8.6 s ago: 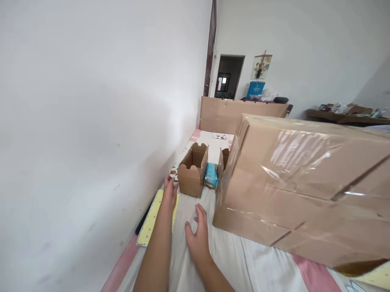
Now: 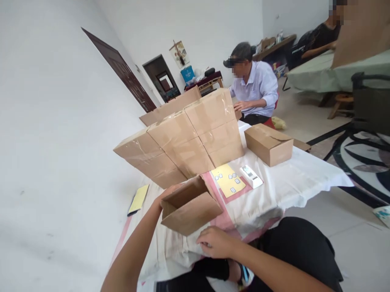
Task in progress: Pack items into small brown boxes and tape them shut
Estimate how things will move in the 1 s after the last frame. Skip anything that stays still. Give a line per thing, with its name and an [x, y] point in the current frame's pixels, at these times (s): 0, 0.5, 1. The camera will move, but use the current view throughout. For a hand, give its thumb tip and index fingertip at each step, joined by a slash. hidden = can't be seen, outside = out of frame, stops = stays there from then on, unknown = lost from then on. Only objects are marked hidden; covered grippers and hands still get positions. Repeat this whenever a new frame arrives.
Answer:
right hand: [204, 246]/[197, 251] [196, 242]/[195, 247] [196, 241]/[198, 245]

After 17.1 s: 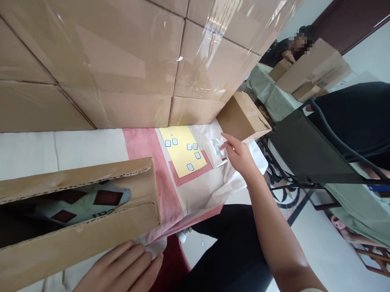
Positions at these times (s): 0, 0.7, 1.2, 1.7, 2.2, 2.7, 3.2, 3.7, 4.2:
right hand: [228, 145]/[221, 134] [224, 146]/[220, 127] [223, 145]/[221, 125] [226, 144]/[223, 124] [224, 147]/[217, 134] [224, 145]/[218, 144] [229, 136]/[218, 141] [226, 139]/[217, 137] [217, 147]/[212, 139]

